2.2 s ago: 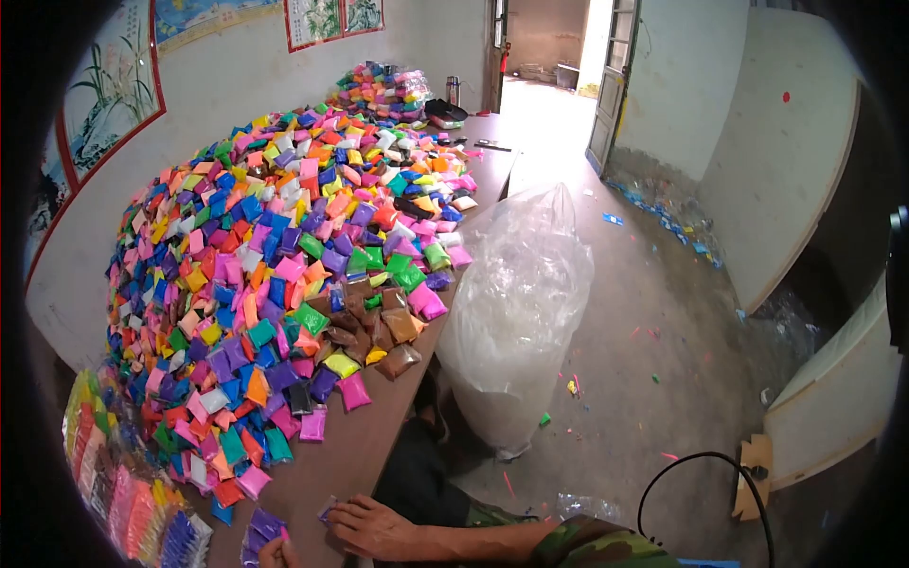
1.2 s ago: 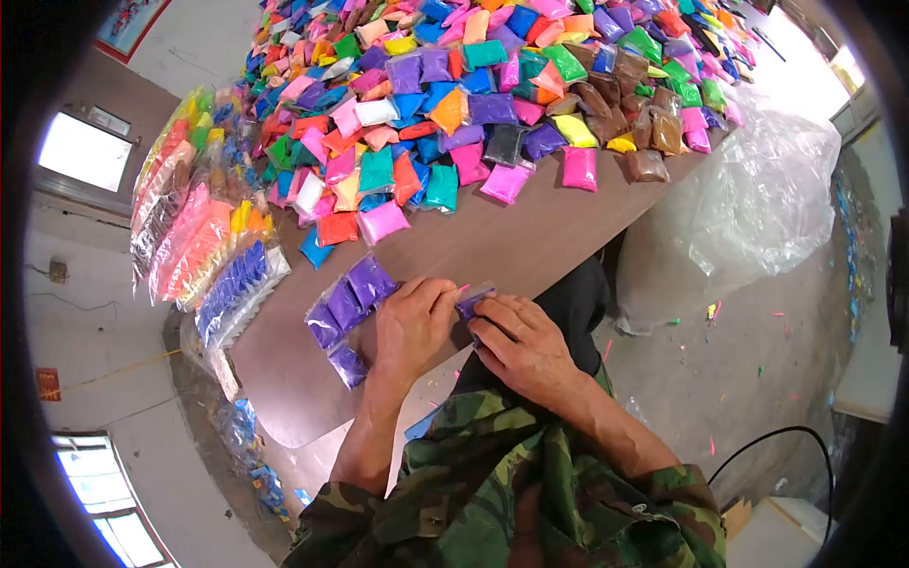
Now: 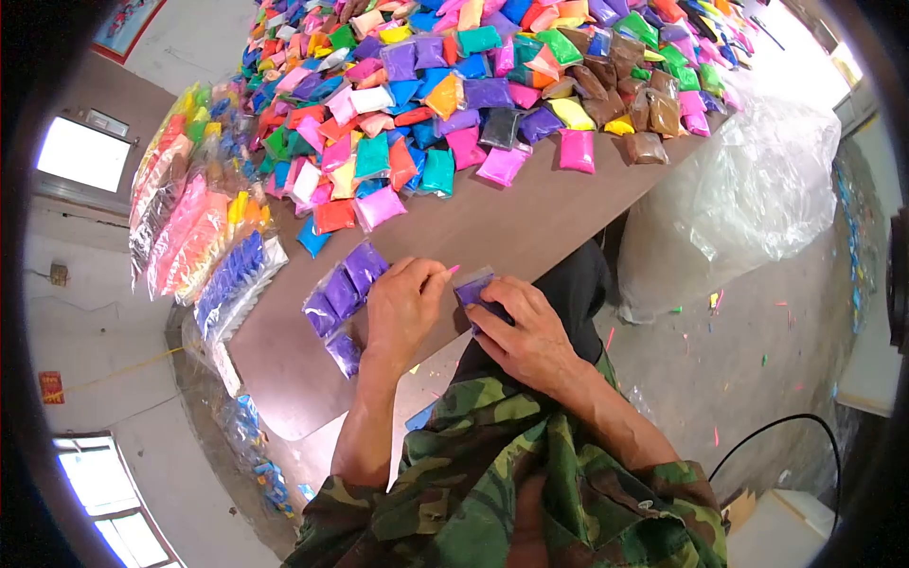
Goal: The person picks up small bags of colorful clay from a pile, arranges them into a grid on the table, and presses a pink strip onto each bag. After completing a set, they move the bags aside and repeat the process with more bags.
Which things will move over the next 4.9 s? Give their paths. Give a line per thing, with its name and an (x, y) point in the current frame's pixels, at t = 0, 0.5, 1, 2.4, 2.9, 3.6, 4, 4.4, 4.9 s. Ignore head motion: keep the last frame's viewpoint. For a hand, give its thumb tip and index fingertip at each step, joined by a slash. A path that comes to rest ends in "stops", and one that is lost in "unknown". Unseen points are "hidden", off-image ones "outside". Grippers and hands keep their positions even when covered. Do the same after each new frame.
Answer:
small pink stick tool: (453, 270) (483, 282) (469, 248) (278, 344) stops
purple clay bag: (477, 294) (480, 296) (476, 297) (363, 331) stops
purple clay bag: (540, 124) (540, 124) (540, 124) (540, 124) (540, 124) (540, 124) (536, 125) (547, 126) (454, 288)
left hand: (448, 278)/(445, 276) (467, 278)/(463, 276) (463, 256)/(457, 255) (275, 348)/(278, 353) stops
right hand: (483, 335)/(475, 312) (485, 333)/(475, 311) (486, 332)/(474, 309) (377, 363)/(361, 342) (373, 376)/(355, 344) (550, 152)/(549, 128) (545, 139)/(542, 122) (552, 146)/(554, 131) (468, 268)/(474, 255)

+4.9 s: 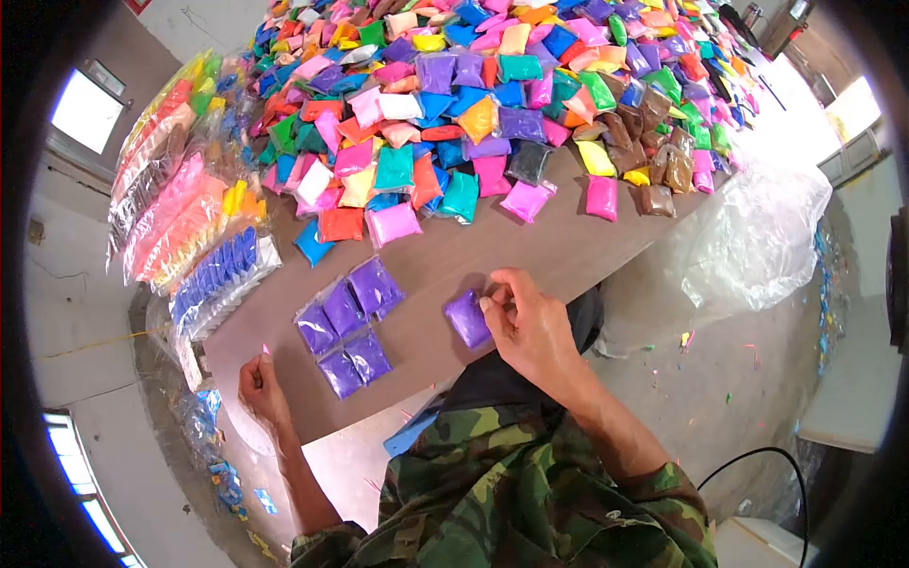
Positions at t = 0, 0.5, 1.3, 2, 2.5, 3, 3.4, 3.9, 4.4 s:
small pink stick tool: (266, 349) (266, 348) (266, 349) (267, 349) (407, 335) (477, 293) (497, 265) (482, 296) (480, 307)
purple clay bag: (469, 318) (488, 327) (485, 313) (481, 299) (484, 301) (490, 303) (491, 301) (499, 312) (503, 320)
left hand: (262, 353)/(262, 359) (262, 353)/(263, 359) (263, 352)/(263, 358) (264, 352)/(264, 358) (393, 343)/(388, 342) (472, 294)/(465, 296) (486, 269)/(477, 268) (467, 300)/(460, 299) (471, 315)/(466, 316)
right hand: (488, 301)/(495, 288) (493, 324)/(499, 290) (492, 327)/(489, 309) (478, 356)/(482, 308) (481, 355)/(485, 310) (488, 354)/(491, 313) (488, 354)/(491, 314) (495, 351)/(501, 316) (511, 350)/(517, 327)

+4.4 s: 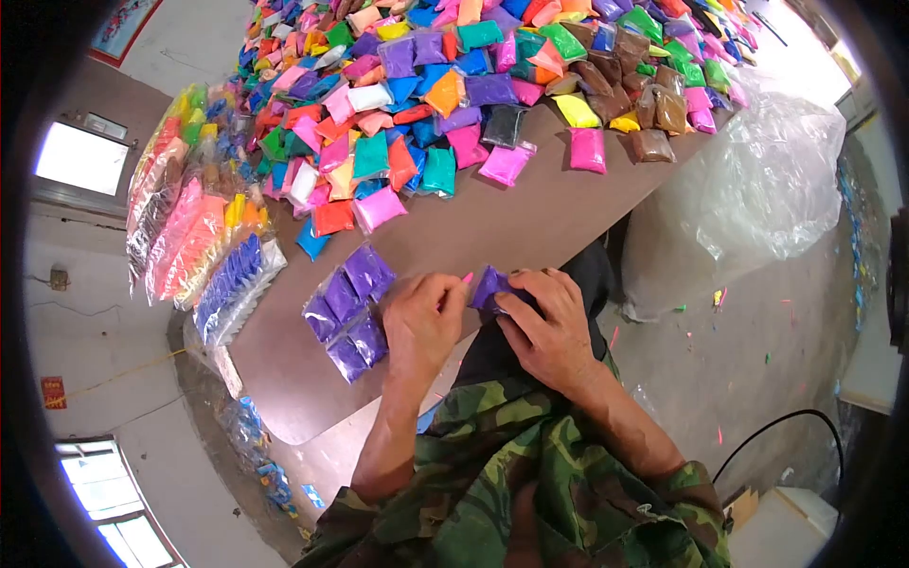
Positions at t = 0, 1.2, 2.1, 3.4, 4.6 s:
small pink stick tool: (467, 278) (474, 290) (453, 289) (283, 339) (287, 341)
purple clay bag: (491, 290) (484, 283) (488, 282) (338, 356) (342, 356)
left hand: (459, 288)/(454, 289) (464, 293)/(459, 291) (450, 299)/(443, 302) (282, 345)/(289, 353) (283, 346)/(291, 354)
right hand: (504, 321)/(502, 295) (499, 321)/(494, 299) (487, 317)/(491, 299) (364, 381)/(344, 370) (489, 104)/(487, 81)

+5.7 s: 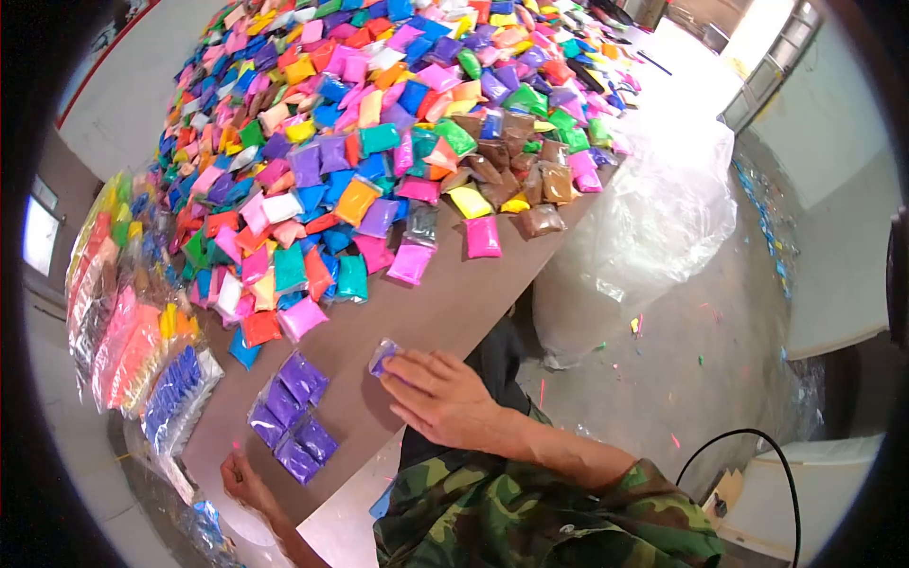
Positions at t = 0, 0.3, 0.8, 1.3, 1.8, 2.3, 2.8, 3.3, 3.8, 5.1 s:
small pink stick tool: (236, 446) (234, 444) (233, 446) (343, 397) (391, 346) (399, 334) (386, 347) (394, 360) (383, 339) (234, 436)
purple clay bag: (386, 359) (389, 359) (391, 362) (394, 361) (399, 358) (400, 360) (399, 361) (402, 360) (399, 362) (328, 434)
left hand: (234, 450)/(237, 452) (233, 448)/(235, 452) (229, 450)/(233, 453) (327, 408)/(324, 410) (379, 352)/(374, 354) (393, 338)/(384, 341) (379, 355)/(373, 357) (384, 364)/(376, 367) (378, 344)/(371, 346) (233, 443)/(237, 447)
right hand: (400, 405)/(388, 374) (402, 419)/(391, 378) (407, 418)/(394, 384) (409, 410)/(400, 380) (413, 401)/(406, 376) (412, 401)/(405, 377) (413, 400)/(403, 377) (414, 397)/(404, 378) (413, 399)/(405, 378) (353, 464)/(341, 452)

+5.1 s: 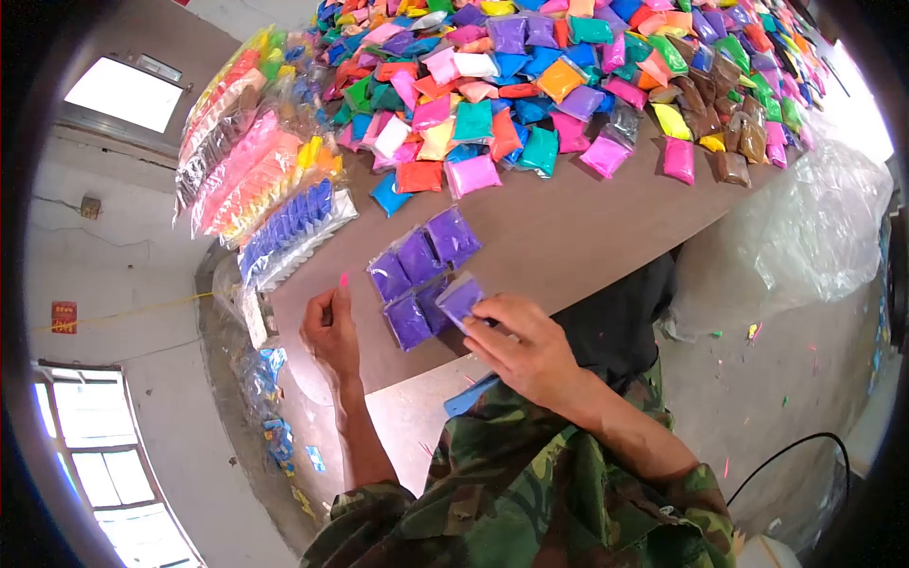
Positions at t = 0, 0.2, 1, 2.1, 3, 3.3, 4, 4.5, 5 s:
small pink stick tool: (344, 281) (343, 293) (345, 297) (339, 299) (346, 292) (346, 291) (538, 291) (561, 265) (567, 256)
purple clay bag: (462, 301) (440, 295) (439, 303) stops
purple clay bag: hidden hidden hidden (814, 143) (531, 271) (535, 272) (548, 278) (568, 273) (566, 277)
left hand: (341, 288)/(342, 294) (340, 299)/(343, 308) (344, 300)/(343, 305) (337, 298)/(336, 306) (342, 295)/(344, 304) (342, 296)/(344, 305) (523, 296)/(518, 294) (547, 263)/(542, 261) (553, 256)/(546, 253)
right hand: (474, 343)/(471, 324) (453, 337)/(446, 319) (514, 304)/(509, 282) (817, 163)/(815, 160) (538, 320)/(535, 276) (530, 336)/(533, 280) (553, 327)/(553, 294) (560, 323)/(557, 294) (561, 324)/(558, 294)

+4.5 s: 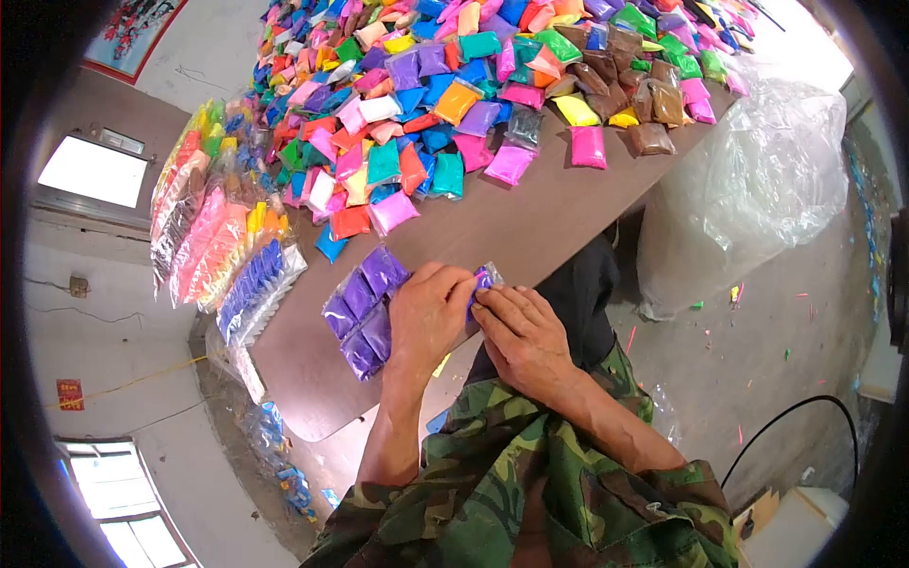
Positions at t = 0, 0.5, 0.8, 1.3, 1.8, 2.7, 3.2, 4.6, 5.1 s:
small pink stick tool: (479, 278) (484, 269) (466, 297) (443, 307) (457, 279) (391, 282) (294, 330) (296, 342) (293, 342)
purple clay bag: (484, 285) (482, 289) (477, 288) (477, 294) (476, 293) (487, 294) (454, 300) (416, 317) (416, 317)
left hand: (464, 279)/(460, 279) (470, 272)/(464, 270) (454, 299)/(449, 297) (441, 317)/(435, 316) (453, 287)/(450, 285) (386, 295)/(381, 290) (294, 335)/(294, 334) (294, 344)/(295, 345) (296, 340)/(295, 348)
right hand: (491, 332)/(478, 307) (491, 333)/(479, 307) (492, 334)/(479, 307) (487, 331)/(478, 308) (487, 331)/(476, 302) (480, 345)/(475, 315) (464, 333)/(459, 309) (473, 271)/(474, 251) (674, 44)/(675, 36)

